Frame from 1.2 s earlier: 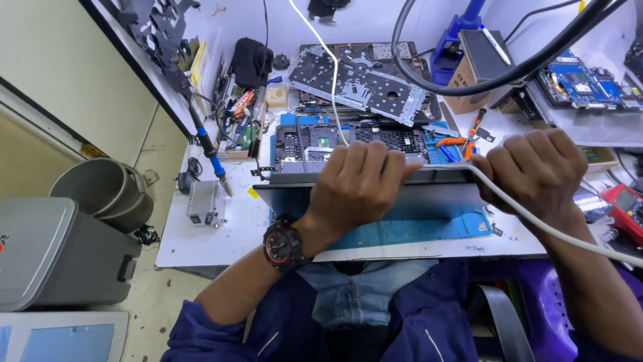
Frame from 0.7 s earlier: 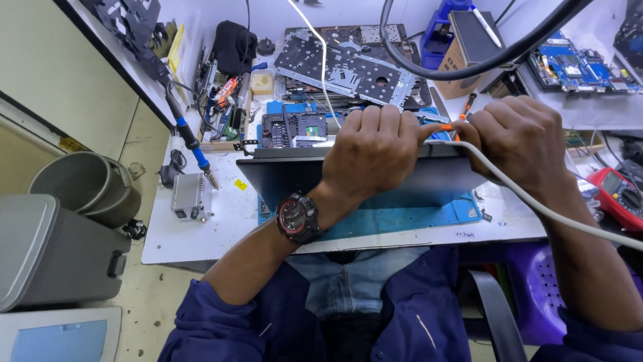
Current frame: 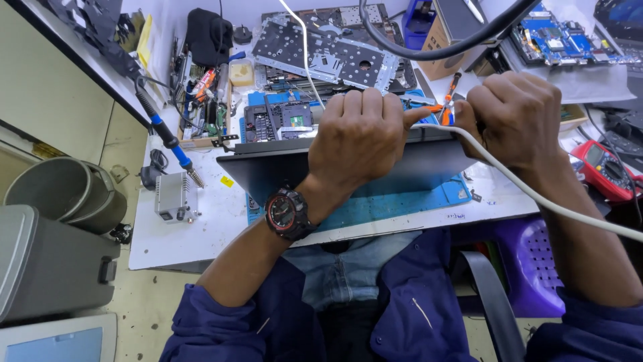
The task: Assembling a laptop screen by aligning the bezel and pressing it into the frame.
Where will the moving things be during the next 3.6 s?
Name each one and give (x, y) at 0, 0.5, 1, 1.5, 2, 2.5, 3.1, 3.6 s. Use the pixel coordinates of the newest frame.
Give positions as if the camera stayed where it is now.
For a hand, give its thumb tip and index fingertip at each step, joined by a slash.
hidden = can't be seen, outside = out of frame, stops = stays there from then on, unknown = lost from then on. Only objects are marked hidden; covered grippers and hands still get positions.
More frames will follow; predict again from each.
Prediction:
black Acer laptop screen assembly: (370, 169) (371, 166) (358, 154) (358, 158) (359, 154) (364, 156) (365, 162) (370, 172)
left hand: (430, 113)/(380, 127) (416, 104)/(379, 121) (369, 90)/(339, 112) (329, 105)/(288, 127) (323, 103)/(287, 123) (359, 124)/(326, 119) (374, 129)/(352, 123) (373, 141)/(354, 136)
right hand: (458, 99)/(490, 122) (423, 101)/(439, 116) (419, 75)/(434, 102) (422, 82)/(442, 120) (402, 97)/(437, 116) (394, 101)/(438, 111) (391, 124)/(438, 116) (395, 164)/(393, 148)

